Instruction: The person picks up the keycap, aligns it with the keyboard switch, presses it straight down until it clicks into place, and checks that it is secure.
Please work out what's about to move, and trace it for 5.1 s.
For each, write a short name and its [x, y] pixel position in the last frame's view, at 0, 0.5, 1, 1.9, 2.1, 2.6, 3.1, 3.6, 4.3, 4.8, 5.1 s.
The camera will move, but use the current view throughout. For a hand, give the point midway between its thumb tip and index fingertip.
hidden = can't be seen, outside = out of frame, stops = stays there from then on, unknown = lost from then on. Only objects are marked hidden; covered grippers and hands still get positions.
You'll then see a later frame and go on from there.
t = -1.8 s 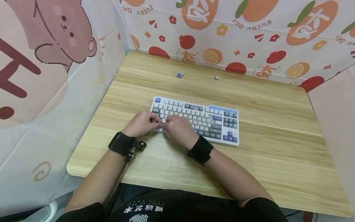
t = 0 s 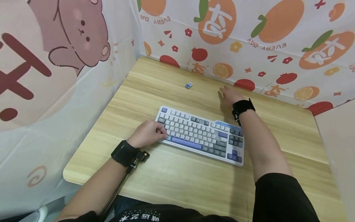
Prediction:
white keycap: hidden hidden hidden [222, 99] [223, 105] [223, 118] [224, 124] [220, 123] [223, 135] stops
left hand: [157, 138] [157, 138] [157, 138] [158, 136] [160, 133] [190, 119] [210, 122] [208, 122] [205, 121] [205, 126] [205, 136]
right hand: [213, 92] [214, 100] [215, 100] [211, 96] [212, 100] [210, 112] [211, 122] [209, 123] [212, 134] stops

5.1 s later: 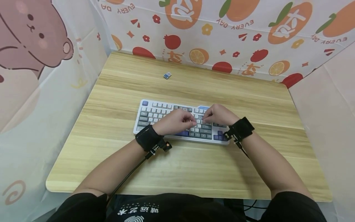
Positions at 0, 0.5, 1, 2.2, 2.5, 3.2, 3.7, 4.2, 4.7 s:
white keycap: [169, 74] [169, 74] [169, 74] [178, 81] [179, 86] [183, 100] [186, 102] stops
left hand: [187, 124] [187, 123] [181, 125] [178, 125] [177, 122] [175, 100] [179, 103] stops
right hand: [194, 123] [197, 119] [193, 118] [168, 83] [176, 91] [172, 91] [179, 94] [182, 99] [183, 101]

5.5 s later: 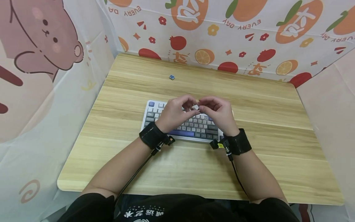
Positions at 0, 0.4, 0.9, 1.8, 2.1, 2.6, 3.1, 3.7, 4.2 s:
white keycap: [196, 107] [197, 110] [208, 115] [205, 115] [203, 116] [202, 116] [202, 117] hidden hidden
left hand: [189, 109] [189, 112] [187, 107] [187, 109] [187, 108] [187, 109] [187, 110] [179, 105] [165, 83]
right hand: [191, 104] [189, 108] [198, 117] [195, 116] [194, 116] [194, 117] stops

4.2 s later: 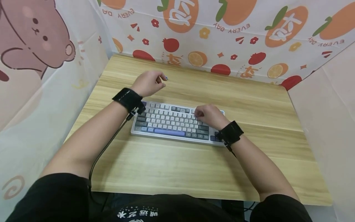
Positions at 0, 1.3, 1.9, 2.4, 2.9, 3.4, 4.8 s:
blue keycap: hidden hidden hidden [171, 92] [172, 110] [172, 121] [140, 129]
left hand: [156, 83] [158, 80] [154, 81] [163, 90] [162, 105] [166, 111] [133, 131]
right hand: [187, 118] [193, 121] [192, 121] [191, 121] [169, 112] [161, 122] [152, 136]

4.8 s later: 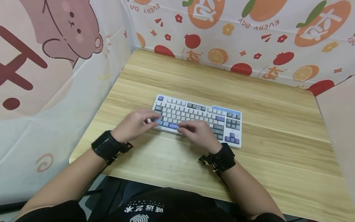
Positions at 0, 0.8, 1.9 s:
right hand: [168, 129] [172, 133] [175, 135]

